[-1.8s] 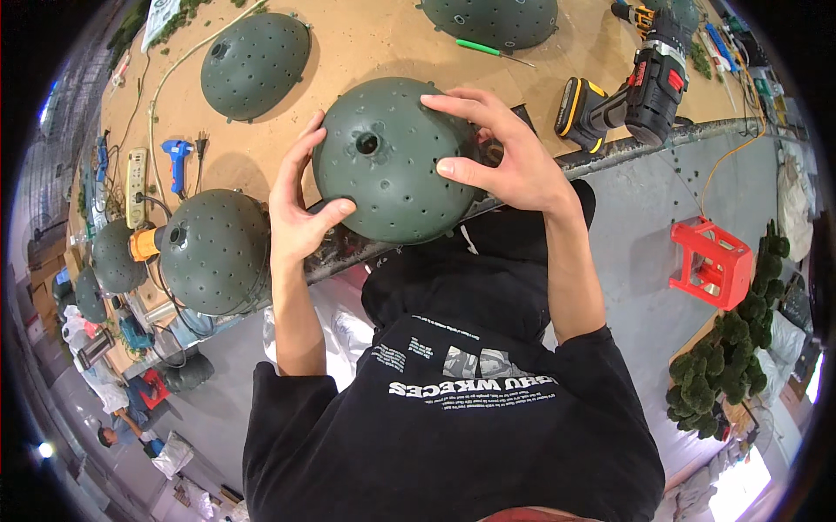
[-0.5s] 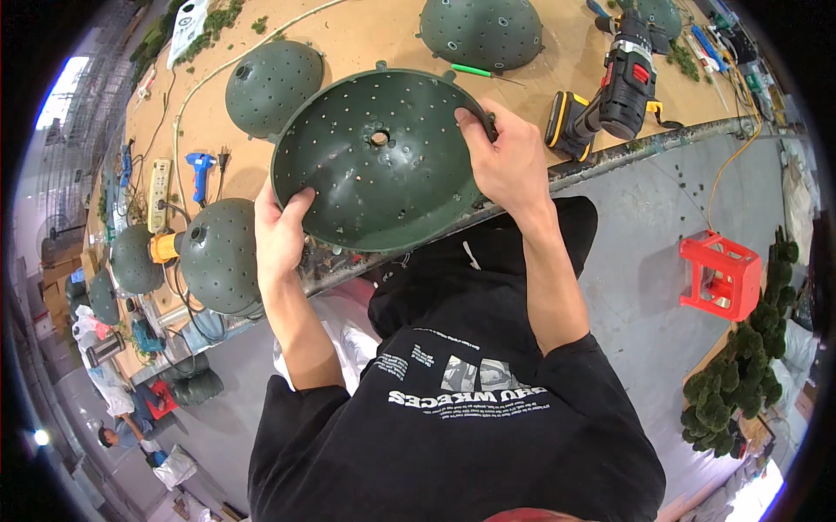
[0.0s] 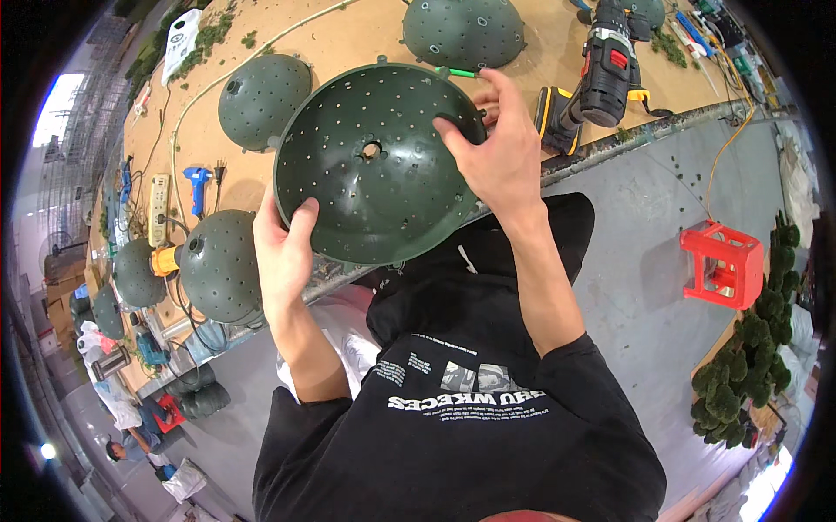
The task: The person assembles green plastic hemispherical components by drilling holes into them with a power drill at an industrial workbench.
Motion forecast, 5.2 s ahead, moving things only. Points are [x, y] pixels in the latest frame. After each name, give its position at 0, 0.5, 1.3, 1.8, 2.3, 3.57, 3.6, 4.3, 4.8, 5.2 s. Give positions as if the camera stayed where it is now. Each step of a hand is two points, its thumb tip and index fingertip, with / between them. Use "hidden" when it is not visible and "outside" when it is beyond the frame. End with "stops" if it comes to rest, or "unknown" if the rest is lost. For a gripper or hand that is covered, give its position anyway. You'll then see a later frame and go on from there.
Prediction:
green perforated plastic dome: [380, 163] [383, 169] [381, 167] [384, 168] [377, 163] [384, 163] [384, 163] [353, 155] [364, 177] [357, 174]
left hand: [312, 206]/[309, 167] [321, 199]/[310, 148] [318, 196]/[307, 149] [322, 204]/[307, 155] [315, 201]/[301, 159] [319, 198]/[306, 151] [319, 197]/[306, 150] [283, 195]/[274, 152] [325, 218]/[312, 196] [332, 212]/[281, 191]
right hand: [447, 118]/[472, 83] [397, 146]/[393, 132] [400, 144]/[398, 130] [396, 145]/[392, 135] [389, 142]/[389, 130] [390, 141]/[389, 131] [390, 141]/[389, 130] [588, 218]/[592, 214] [478, 204]/[470, 211] [431, 192]/[429, 192]

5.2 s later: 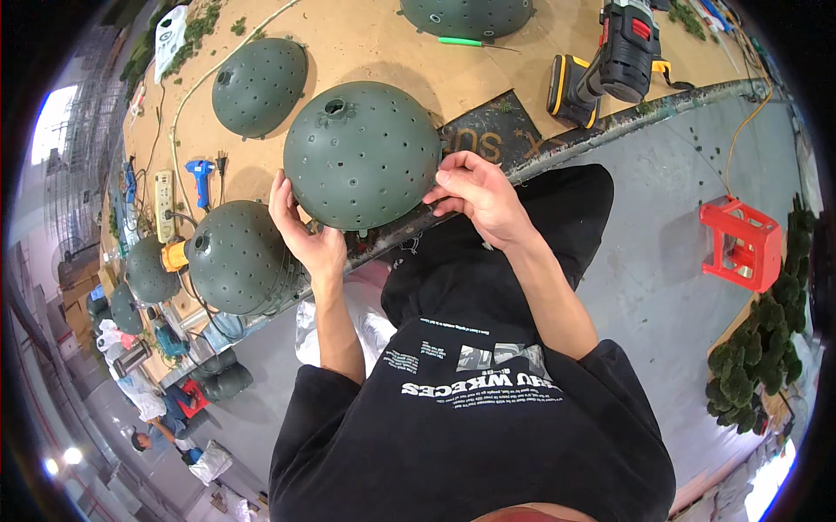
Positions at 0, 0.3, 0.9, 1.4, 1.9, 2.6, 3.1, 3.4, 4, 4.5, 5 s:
green perforated plastic dome: [362, 155] [357, 153] [352, 141] [353, 143] [332, 156] [325, 150] [325, 159] [333, 152] [335, 154] [348, 181] [351, 202]
left hand: [339, 196]/[284, 179] [327, 197]/[279, 184] [324, 210]/[322, 189] [307, 213]/[303, 193] [325, 222]/[292, 213] [302, 215]/[267, 203] [334, 207]/[275, 192] [333, 211]/[296, 184] [334, 220]/[296, 180] [318, 255]/[317, 197] [338, 263]/[335, 195]
right hand: [441, 171]/[439, 170] [425, 178]/[431, 171] [436, 169]/[440, 155] [401, 183]/[423, 165] [365, 212]/[391, 198] [400, 181]/[408, 173] [352, 204]/[360, 174] [366, 199]/[364, 184] [374, 176]/[400, 86] [401, 193]/[419, 101] [426, 264]/[419, 141]

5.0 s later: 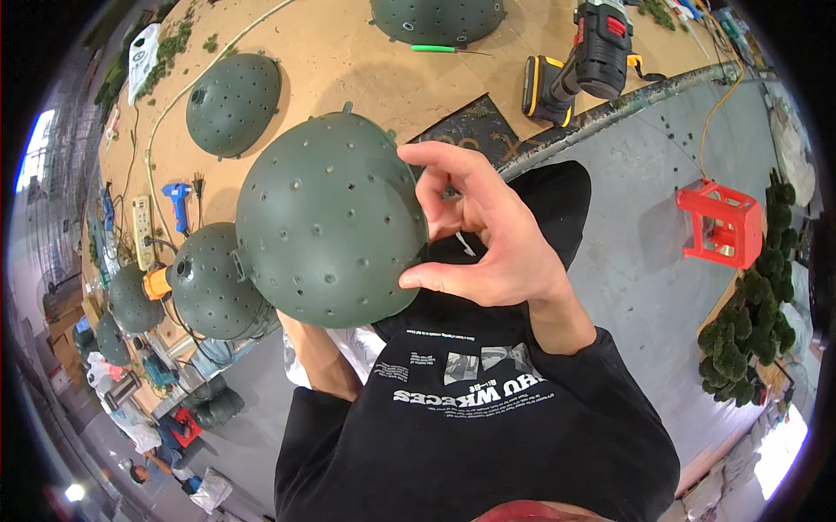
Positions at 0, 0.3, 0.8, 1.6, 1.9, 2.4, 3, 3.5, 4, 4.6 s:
green perforated plastic dome: [332, 219] [356, 213] [395, 245] [387, 222] [394, 217] [396, 209] [394, 174] [404, 165] [396, 190] [406, 218]
left hand: [322, 282]/[313, 213] [334, 279]/[325, 203] [374, 360]/[359, 271] [336, 298]/[319, 207] [348, 289]/[327, 200] [341, 278]/[303, 185] [372, 230]/[311, 181] [413, 275]/[272, 201] [367, 267]/[285, 198] [365, 274]/[302, 207]
right hand: [414, 276]/[399, 152] [444, 289]/[452, 116] [479, 316]/[454, 162] [461, 282]/[434, 123] [464, 201]/[438, 120] [479, 153]/[453, 121] [485, 145]/[467, 116] [509, 188]/[488, 128] [488, 248]/[501, 120] [503, 271]/[448, 164]

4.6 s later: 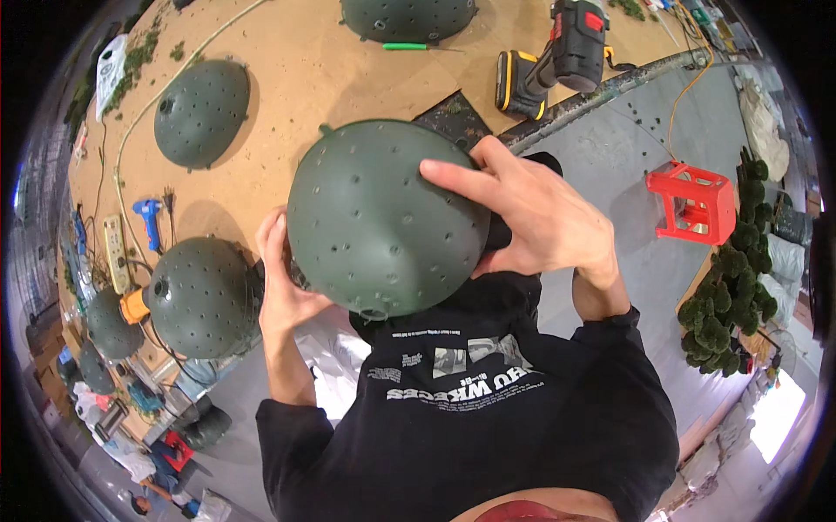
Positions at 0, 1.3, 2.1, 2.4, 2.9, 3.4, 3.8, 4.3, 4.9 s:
green perforated plastic dome: [388, 218] [387, 217] [392, 209] [395, 205] [396, 200] [380, 199] [185, 125] [193, 110] [193, 110]
green perforated plastic dome: [200, 298] [200, 298] [200, 298] [200, 298] [200, 298] [200, 298] [200, 298] [200, 298] [204, 259]
left hand: [347, 278]/[280, 213] [375, 304]/[348, 187] [364, 273]/[328, 172] [356, 258]/[332, 174] [358, 254]/[332, 170] [386, 284]/[305, 187] [197, 161]/[119, 152] [207, 166]/[172, 156] [166, 348]/[142, 314]
right hand: [488, 265]/[432, 161] [479, 229]/[436, 132] [464, 199]/[442, 141] [453, 208]/[445, 136] [432, 238]/[412, 148] [422, 255]/[442, 143] [224, 138]/[246, 31] [244, 134]/[260, 82] [257, 297]/[230, 200]

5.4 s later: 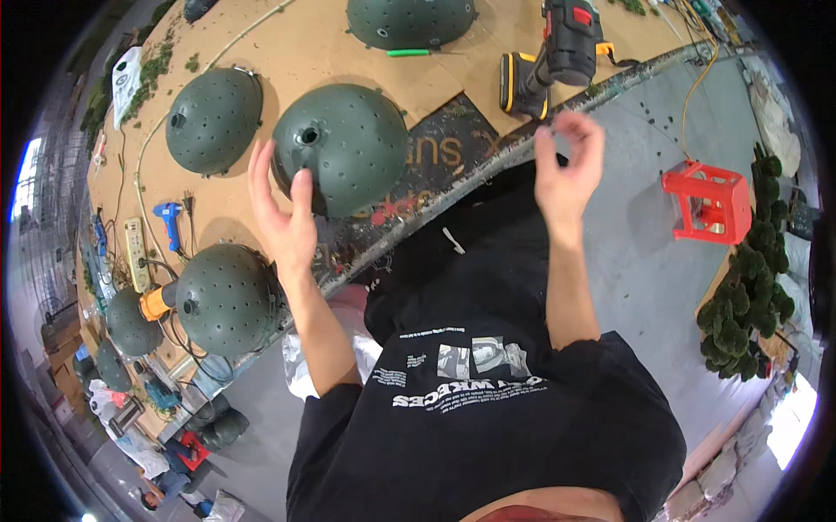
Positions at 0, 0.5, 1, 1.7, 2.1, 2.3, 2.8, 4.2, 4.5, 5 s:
green perforated plastic dome: [340, 150] [336, 132] [331, 113] [337, 115] [336, 115] [335, 116] [330, 114] [323, 111] [327, 115] [333, 112]
black and red cordless drill: [571, 35] [573, 51] [547, 232] [472, 248] [469, 248] [469, 248] [470, 248] [525, 270] [518, 269] [520, 263]
left hand: [298, 166]/[267, 144] [321, 99]/[305, 81] [308, 71]/[288, 67] [313, 73]/[303, 55] [312, 73]/[303, 56] [312, 73]/[304, 55] [308, 72]/[301, 54] [300, 75]/[263, 92] [305, 73]/[270, 99] [306, 78]/[271, 95]
right hand: [535, 132]/[564, 110] [525, 34]/[534, 27] [526, 255]/[536, 225] [477, 264]/[475, 229] [476, 264]/[472, 229] [476, 264]/[472, 230] [468, 267]/[469, 226] [514, 284]/[519, 259] [507, 284]/[511, 256] [505, 282]/[512, 254]

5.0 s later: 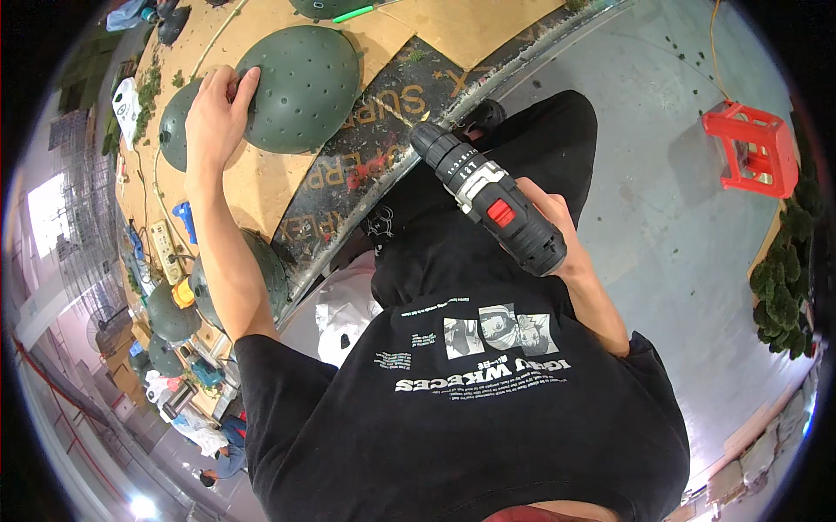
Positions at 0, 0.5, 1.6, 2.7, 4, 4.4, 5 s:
black and red cordless drill: [503, 211] [493, 207] [450, 206] [400, 184] [486, 178] [463, 188] [488, 192]
left hand: [254, 69]/[232, 92] [256, 75]/[241, 80] [282, 53]/[270, 37] [281, 58]/[269, 43] [281, 54]/[260, 82] [275, 56]/[250, 87] [257, 63]/[230, 88]
right hand: [499, 235]/[505, 202] [495, 234]/[494, 197] [462, 228]/[457, 187] [430, 205]/[431, 172] [478, 209]/[476, 182] [469, 218]/[467, 187] [485, 220]/[485, 193]

